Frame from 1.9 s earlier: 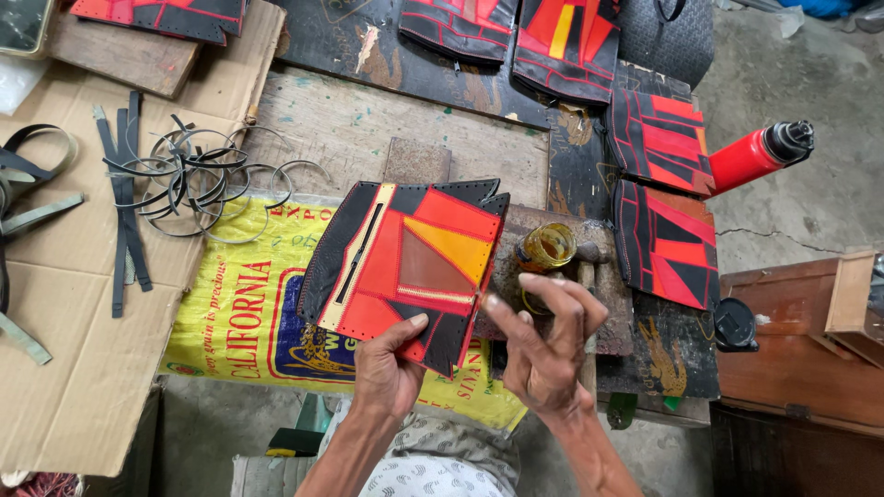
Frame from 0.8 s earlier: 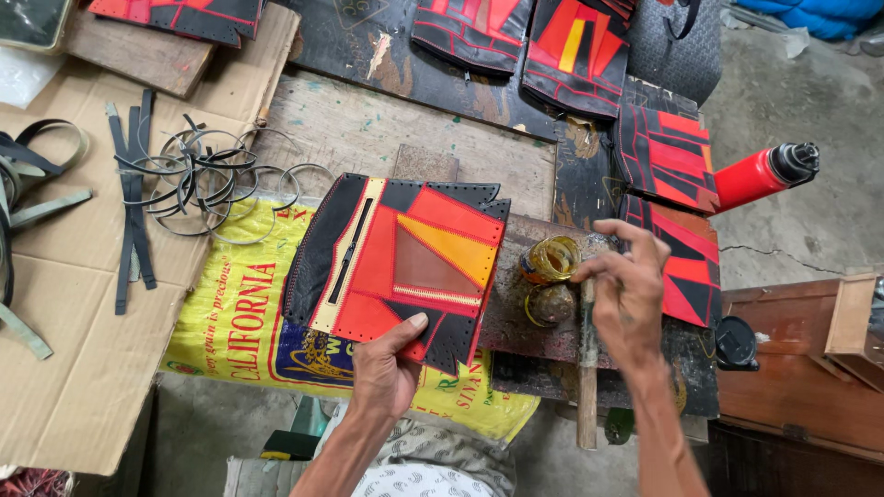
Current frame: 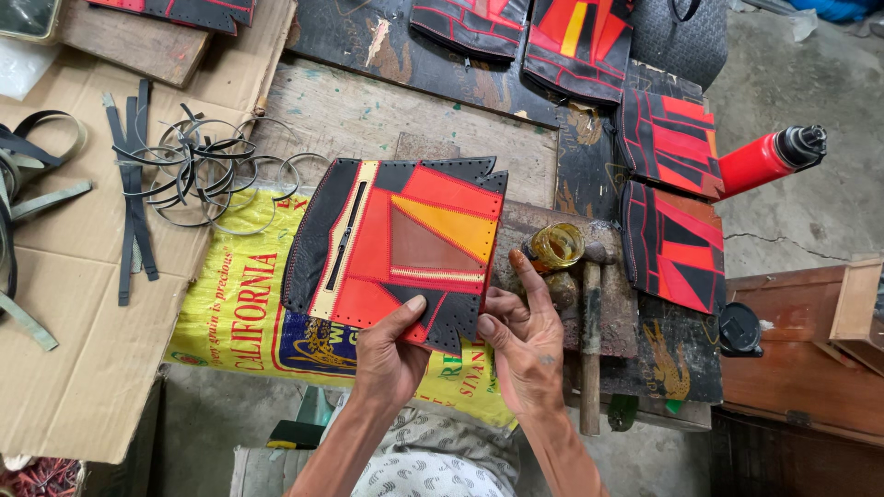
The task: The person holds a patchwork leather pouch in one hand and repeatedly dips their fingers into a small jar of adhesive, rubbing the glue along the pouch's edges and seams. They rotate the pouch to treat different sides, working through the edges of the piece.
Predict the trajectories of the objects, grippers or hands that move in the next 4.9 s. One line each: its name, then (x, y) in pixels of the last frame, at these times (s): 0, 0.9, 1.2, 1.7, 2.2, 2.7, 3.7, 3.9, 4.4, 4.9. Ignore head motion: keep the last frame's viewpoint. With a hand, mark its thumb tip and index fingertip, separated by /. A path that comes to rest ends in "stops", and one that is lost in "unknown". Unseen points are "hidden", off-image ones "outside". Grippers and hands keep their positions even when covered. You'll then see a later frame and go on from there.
red, black and yellow patchwork leather pouch with cream zipper strip: (395, 250) (393, 243) (395, 241) (394, 247) (393, 246) (405, 254) (381, 242) (370, 237) (360, 234) (375, 243)
left hand: (415, 300)/(424, 282) (420, 291)/(427, 280) (420, 288)/(429, 280) (419, 287)/(426, 279) (419, 288)/(426, 279) (427, 302)/(429, 280) (415, 290)/(412, 269) (411, 289)/(402, 266) (406, 284)/(389, 260) (411, 292)/(402, 268)
right hand: (483, 322)/(516, 255) (469, 323)/(474, 287) (466, 336)/(469, 305) (473, 363)/(473, 324) (477, 365)/(474, 331) (504, 296)/(505, 266) (496, 342)/(481, 302) (499, 342)/(479, 295) (497, 363)/(468, 319) (489, 350)/(475, 294)

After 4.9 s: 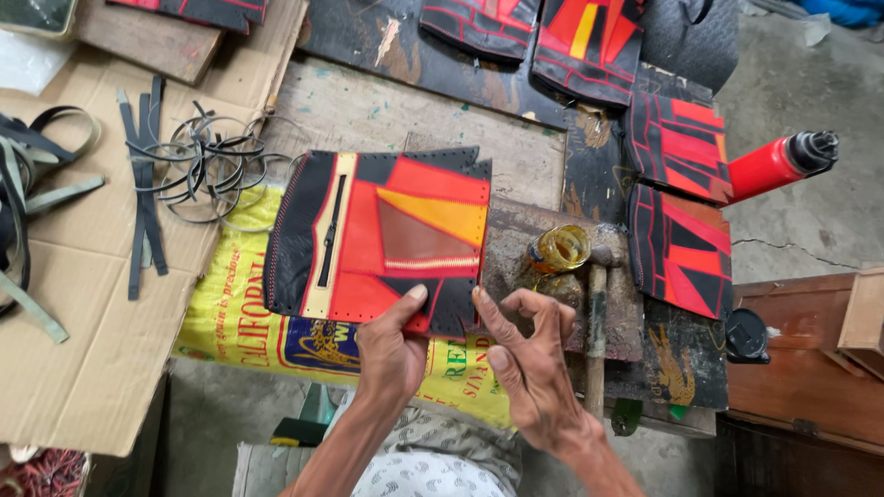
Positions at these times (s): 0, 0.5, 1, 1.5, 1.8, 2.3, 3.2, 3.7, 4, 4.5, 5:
red, black and yellow patchwork leather pouch with cream zipper strip: (381, 242) (403, 267) (402, 266) (393, 254) (376, 243) (373, 250) (386, 273) (389, 270) (389, 269) stops
left hand: (416, 291)/(407, 268) (416, 320)/(414, 291) (415, 319)/(414, 291) (415, 310)/(406, 276) (406, 297)/(402, 271) (409, 320)/(399, 291) (413, 348)/(409, 328) (415, 349)/(411, 327) (414, 352)/(411, 328) (414, 349)/(412, 331) (416, 347)/(411, 317)
right hand: (494, 351)/(481, 295) (528, 276)/(524, 226) (539, 257)/(534, 215) (507, 306)/(505, 257) (609, 304)/(582, 297) (590, 275)/(556, 259) (585, 287)/(564, 260) (571, 295)/(546, 255) (575, 287)/(552, 246) (589, 300)/(546, 262) (577, 297)/(538, 277)

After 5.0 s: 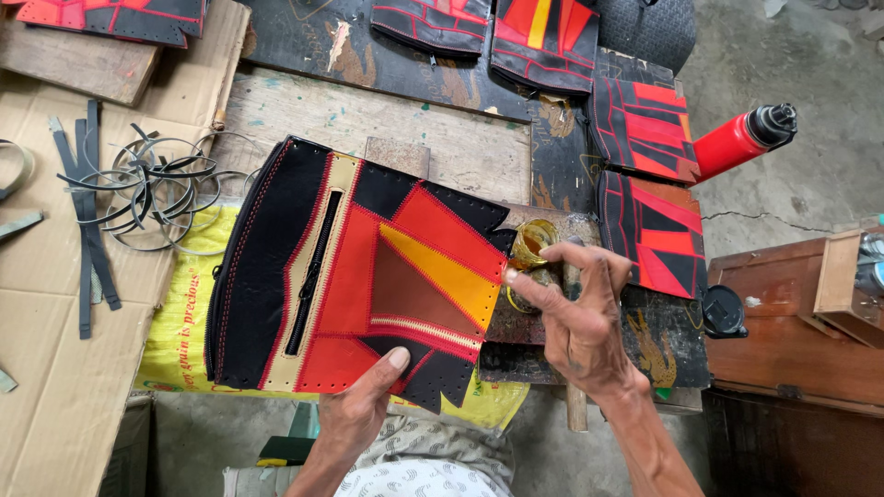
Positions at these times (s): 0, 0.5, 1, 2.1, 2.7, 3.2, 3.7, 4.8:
red, black and yellow patchwork leather pouch with cream zipper strip: (360, 273) (360, 271) (357, 262) (361, 253) (367, 237) stops
left hand: (394, 357)/(388, 326) (394, 357)/(391, 333) (395, 347)/(389, 325) (402, 333)/(394, 321) (413, 320)/(400, 341) (415, 321)/(404, 341) (413, 320)/(408, 326) (411, 315)/(400, 293)
right hand: (551, 292)/(509, 277) (543, 296)/(499, 291) (537, 319)/(511, 287) (574, 262)/(544, 253) (533, 318)/(511, 294) (520, 326)/(495, 303) (523, 332)/(492, 312) (529, 336)/(482, 344)

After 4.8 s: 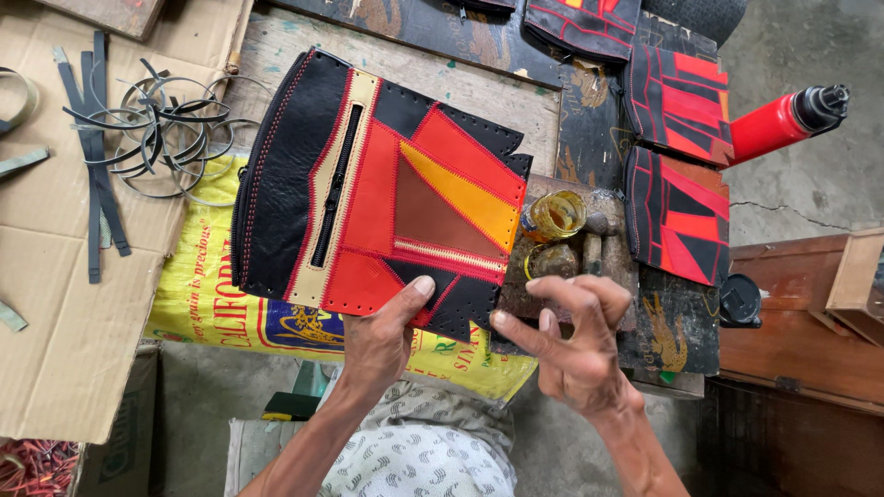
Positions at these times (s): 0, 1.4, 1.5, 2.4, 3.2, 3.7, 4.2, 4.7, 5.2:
red, black and yellow patchwork leather pouch with cream zipper strip: (383, 197) (385, 221) (386, 226) (388, 227) (371, 198) (356, 184) (339, 207) (414, 210) (413, 239)
left hand: (423, 282)/(414, 260) (412, 291)/(409, 263) (411, 297)/(407, 265) (413, 300)/(406, 266) (410, 272)/(403, 248) (413, 246)/(410, 260) (435, 252)/(443, 251) (494, 431)/(510, 404) (441, 214)/(449, 180)
right hand: (545, 312)/(496, 316) (549, 280)/(509, 271) (553, 271)/(519, 255) (523, 287)/(534, 203) (501, 333)/(492, 257) (497, 311)/(547, 235) (460, 269)/(539, 215) (500, 219)/(573, 146) (498, 229)/(573, 149)

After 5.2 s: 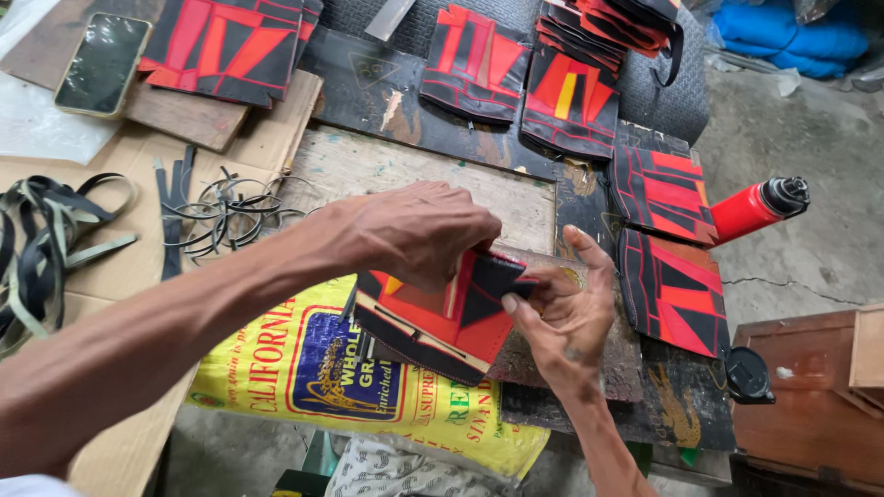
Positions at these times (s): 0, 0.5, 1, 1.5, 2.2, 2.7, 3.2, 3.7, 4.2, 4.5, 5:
red, black and yellow patchwork leather pouch with cream zipper strip: (432, 306) (407, 333) (410, 331) (413, 339) (418, 351) (416, 351) (411, 351) stops
left hand: (457, 284)/(463, 256) (430, 290)/(432, 273) (431, 288)/(435, 273) (429, 294)/(432, 273) (455, 309)/(454, 291) (451, 307)/(452, 290) (446, 308)/(447, 291) stops
right hand: (507, 298)/(568, 230) (603, 324)/(567, 299) (603, 322)/(573, 312) (596, 310)/(579, 307) (553, 313)/(522, 281) (561, 309)/(528, 298) (498, 359)/(504, 280) (495, 370)/(498, 286) (537, 339)/(516, 279) (534, 331)/(496, 294) (503, 345)/(502, 271)

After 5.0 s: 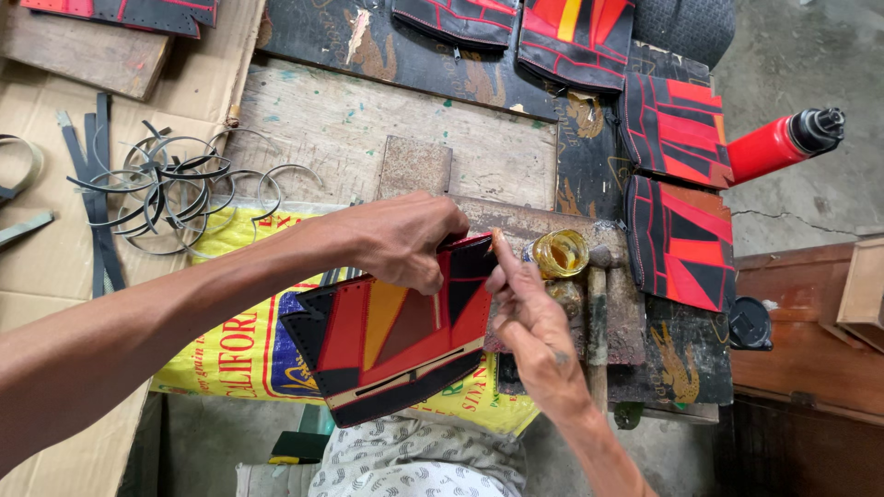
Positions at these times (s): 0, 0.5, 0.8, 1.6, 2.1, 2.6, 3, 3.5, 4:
red, black and yellow patchwork leather pouch with cream zipper strip: (391, 327) (396, 314) (405, 313) (413, 326) stops
left hand: (427, 281)/(428, 261) (413, 270)/(427, 252) (425, 266)/(448, 257) (436, 279)/(463, 276) (441, 283)/(470, 277) (442, 284)/(470, 278) (446, 283)/(476, 278) (442, 284)/(470, 280) (443, 285)/(468, 281)
right hand: (497, 320)/(495, 236) (616, 280)/(582, 262) (604, 281)/(573, 273) (547, 299)/(516, 253) (550, 296)/(512, 260) (546, 300)/(508, 266) (545, 309)/(506, 276) (550, 298)/(519, 272) (539, 316)/(500, 285)

